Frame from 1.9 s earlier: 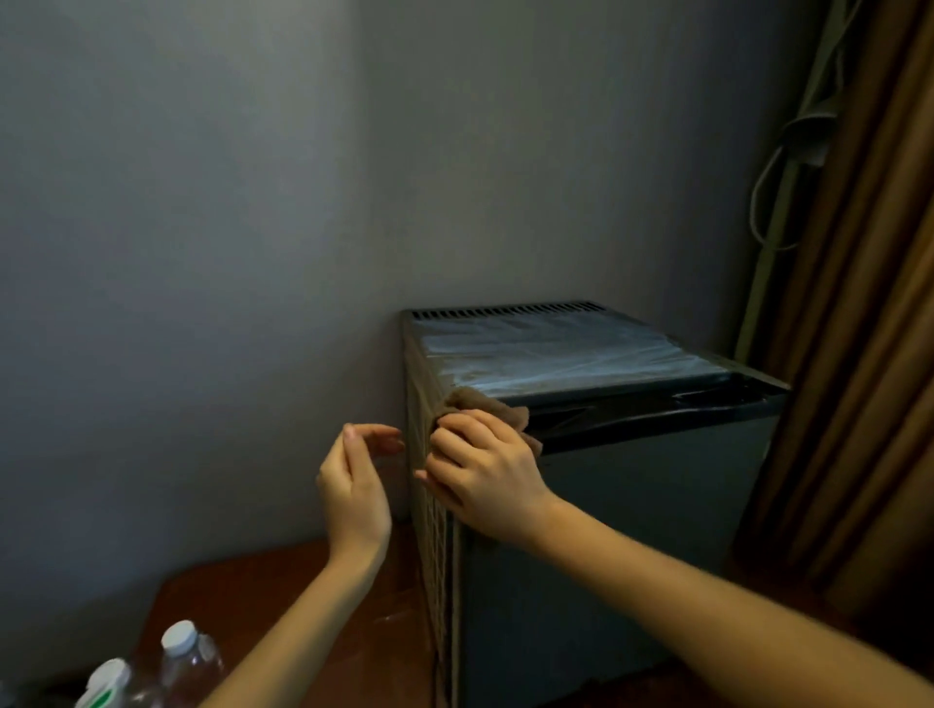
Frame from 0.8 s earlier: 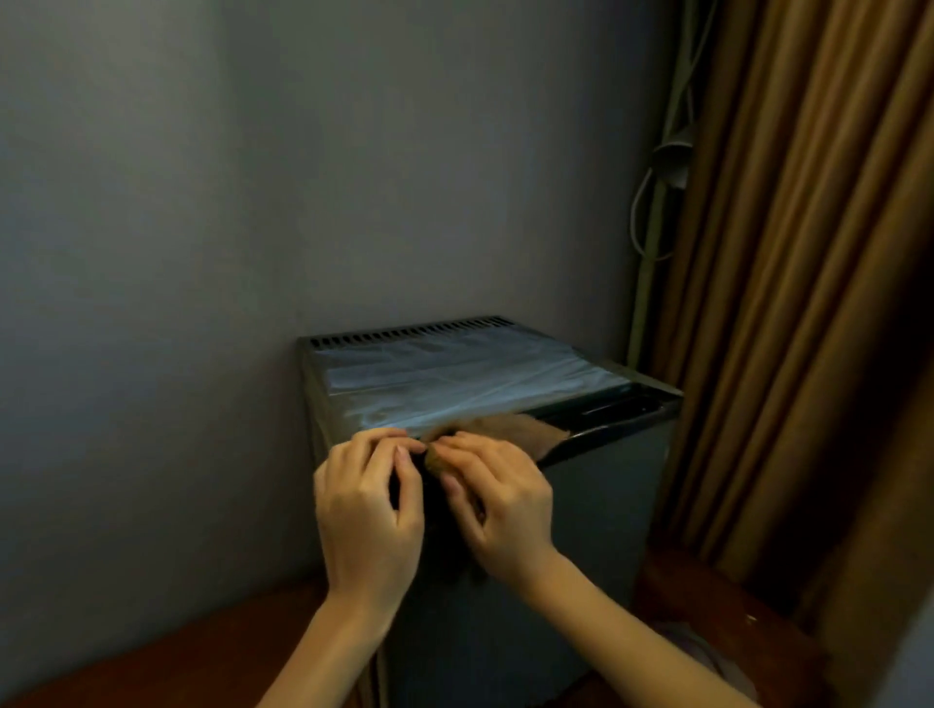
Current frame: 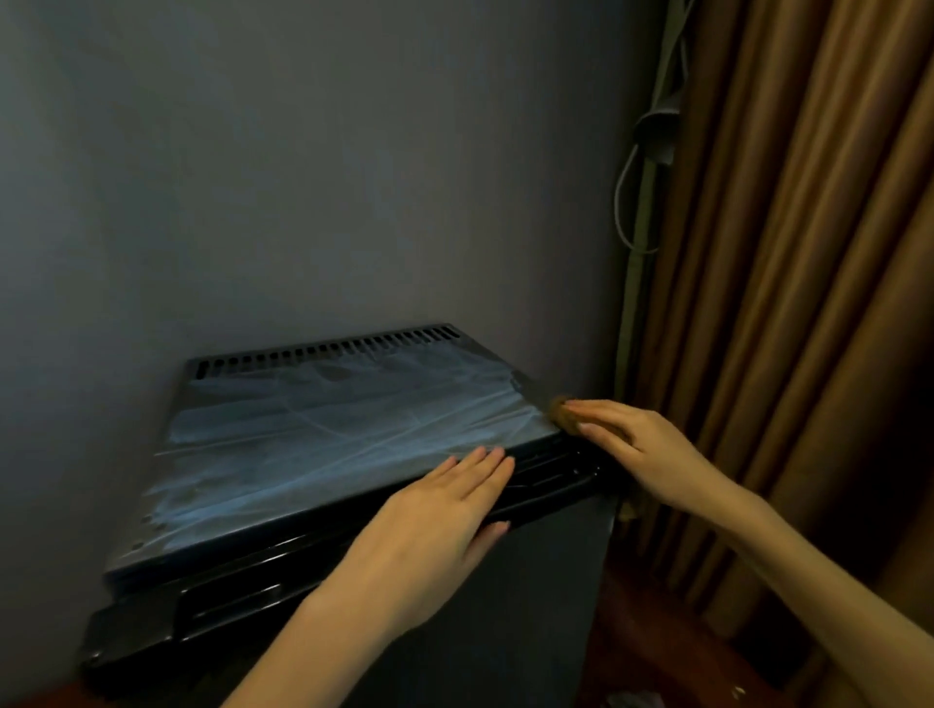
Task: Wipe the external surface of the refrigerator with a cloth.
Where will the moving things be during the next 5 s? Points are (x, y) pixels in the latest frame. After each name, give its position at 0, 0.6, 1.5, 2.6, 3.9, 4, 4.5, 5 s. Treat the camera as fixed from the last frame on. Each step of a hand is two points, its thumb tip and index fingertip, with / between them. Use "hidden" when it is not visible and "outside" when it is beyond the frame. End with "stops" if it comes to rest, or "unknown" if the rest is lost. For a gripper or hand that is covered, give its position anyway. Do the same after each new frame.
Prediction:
brown cleaning cloth: (566, 418) (512, 373) (447, 332) (430, 325) (470, 377) (448, 370) (479, 398) (505, 400)
left hand: (514, 499)/(522, 425) (541, 515)/(489, 405) (439, 433)/(375, 389) (280, 488)/(185, 503) (236, 507)/(128, 538) (237, 510)/(131, 537) (241, 524)/(133, 542) (228, 539)/(116, 549)
right hand: (575, 425)/(555, 405) (522, 384)/(501, 365) (452, 337)/(441, 332) (407, 338)/(388, 329) (457, 385)/(417, 367) (427, 366)/(396, 345) (443, 391)/(407, 366) (492, 424)/(446, 399)

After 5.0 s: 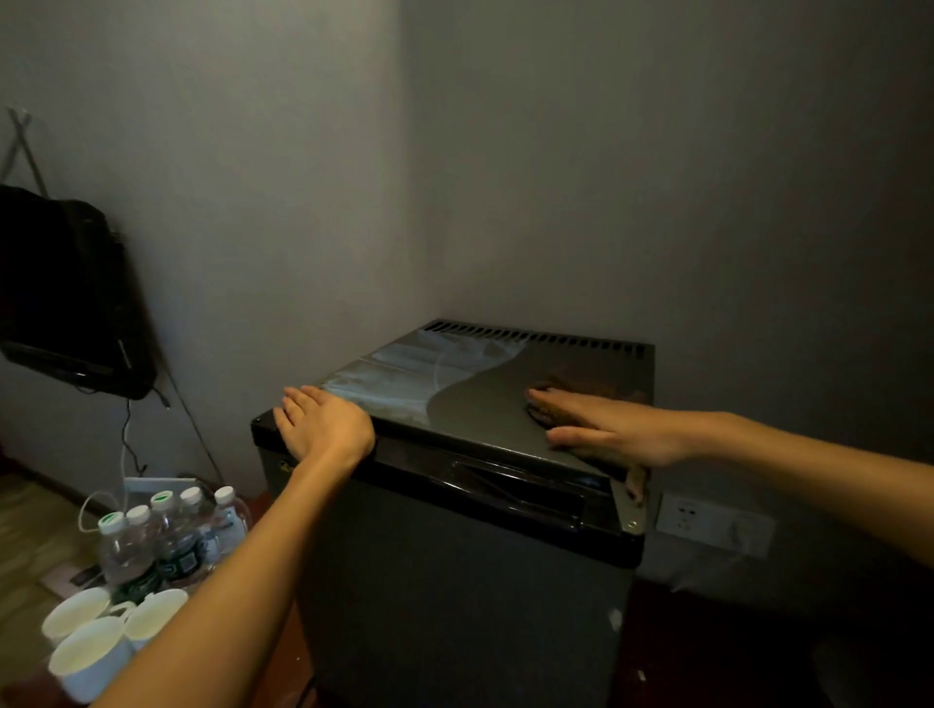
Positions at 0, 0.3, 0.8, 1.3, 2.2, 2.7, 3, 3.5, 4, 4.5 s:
brown cleaning cloth: (591, 423) (599, 438) (571, 422) (560, 427) (408, 384) (361, 381) (378, 389) (377, 393) (474, 421) (302, 395)
left hand: (334, 409)/(295, 385) (336, 406)/(295, 383) (333, 417)/(291, 387) (330, 422)/(284, 394) (293, 412)/(259, 384) (285, 416)/(246, 387) (289, 414)/(254, 386) (286, 409)/(254, 382) (285, 410)/(264, 382) (249, 423)/(241, 381)
right hand: (555, 438)/(527, 396) (597, 459)/(545, 407) (557, 467)/(504, 406) (531, 456)/(502, 402) (370, 414)/(350, 378) (351, 414)/(312, 389) (359, 417)/(328, 383) (387, 421)/(330, 412) (437, 438)/(424, 392) (265, 420)/(255, 391)

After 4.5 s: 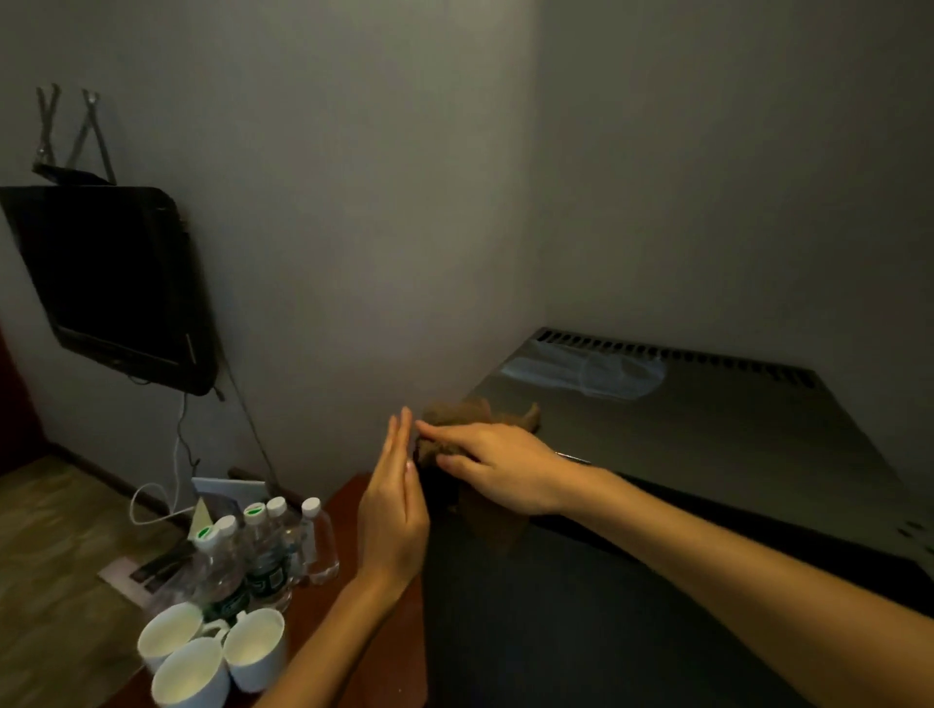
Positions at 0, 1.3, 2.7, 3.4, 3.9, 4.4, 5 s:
brown cleaning cloth: (470, 425) (875, 587) (685, 404) (748, 370) (638, 380) (556, 395) (580, 358)
left hand: (411, 455)/(400, 406) (456, 448)/(483, 419) (501, 389)/(490, 364) (504, 389)/(491, 361) (502, 390)/(492, 363) (548, 380)/(542, 329) (565, 345)/(580, 340)
right hand: (436, 453)/(413, 417) (847, 542)/(868, 567) (670, 409)/(643, 392) (721, 369)/(722, 356) (627, 387)/(616, 360) (562, 338)/(543, 324) (678, 407)/(672, 381)

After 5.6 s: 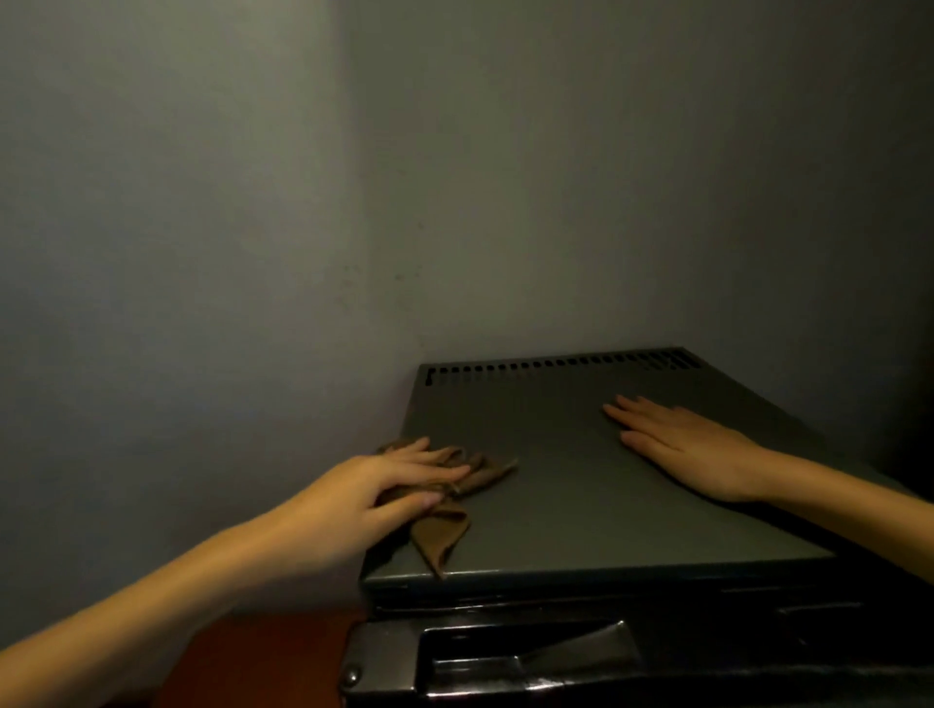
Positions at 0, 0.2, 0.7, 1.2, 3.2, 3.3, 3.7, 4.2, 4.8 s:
brown cleaning cloth: (445, 496) (461, 410) (460, 375) (551, 356) (382, 525) (443, 516) (763, 387) (490, 518) (445, 599)
left hand: (443, 498)/(477, 475) (458, 402)/(471, 385) (417, 376)/(412, 368) (425, 394)/(416, 374) unknown
right hand: (619, 434)/(600, 398) (619, 437)/(600, 401) (448, 387)/(446, 362) (566, 358)/(532, 351) (348, 575)/(342, 487) (450, 534)/(406, 473) (757, 398)/(749, 368) (486, 545)/(457, 484) (445, 636)/(440, 571)

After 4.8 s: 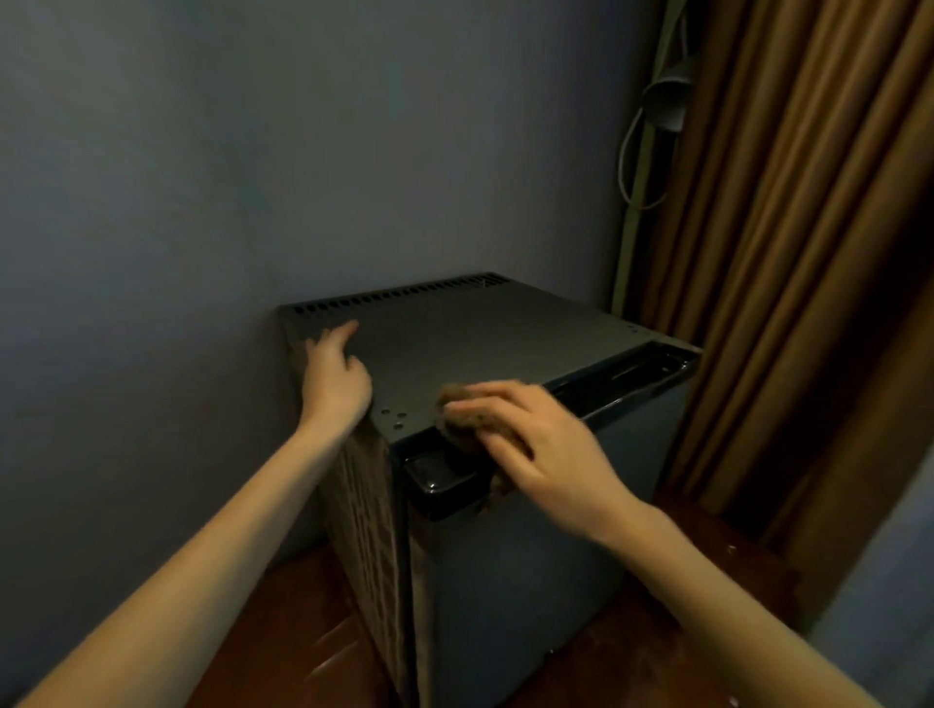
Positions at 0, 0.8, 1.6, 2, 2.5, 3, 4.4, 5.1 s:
brown cleaning cloth: (467, 420) (412, 460) (602, 389) (662, 338) (616, 339) (606, 341) hidden hidden
left hand: (344, 358)/(349, 317) (453, 504)/(363, 398) (600, 403)/(582, 373) (690, 369)/(665, 314) (636, 413)/(591, 371) (621, 403)/(574, 378) (472, 444)/(440, 434) unknown
right hand: (483, 434)/(449, 411) (420, 489)/(380, 471) (599, 423)/(578, 391) (677, 342)/(657, 332) (629, 351)/(602, 333) (615, 353)/(591, 334) unknown

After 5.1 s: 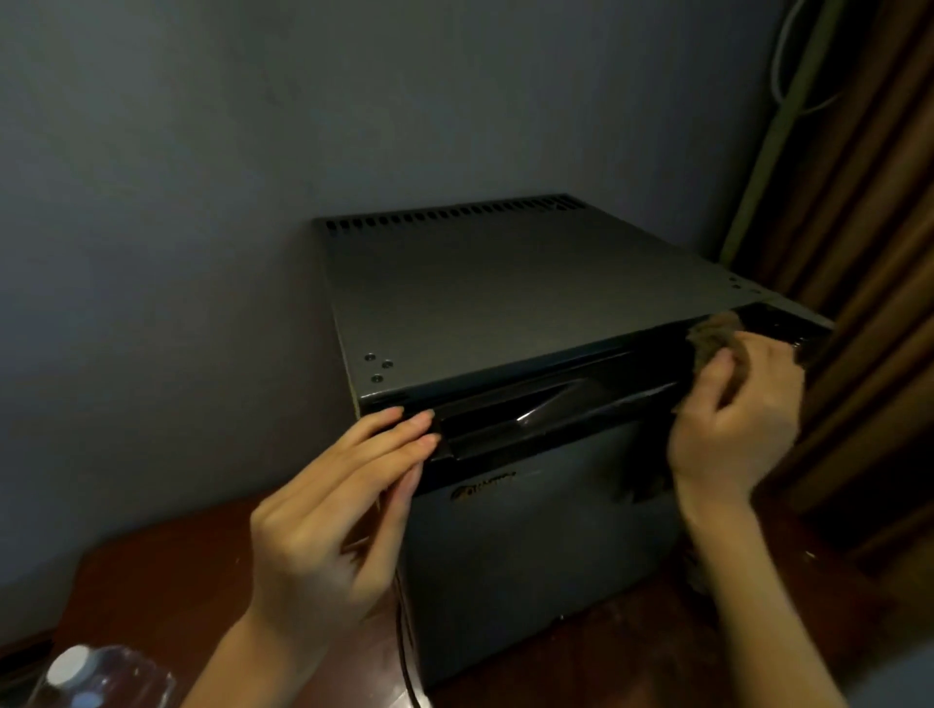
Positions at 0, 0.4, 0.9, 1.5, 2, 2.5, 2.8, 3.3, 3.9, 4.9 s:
brown cleaning cloth: hidden (550, 437) (556, 427) (717, 378) (347, 469) (273, 523) (187, 406) (323, 506) (354, 521) (399, 627)

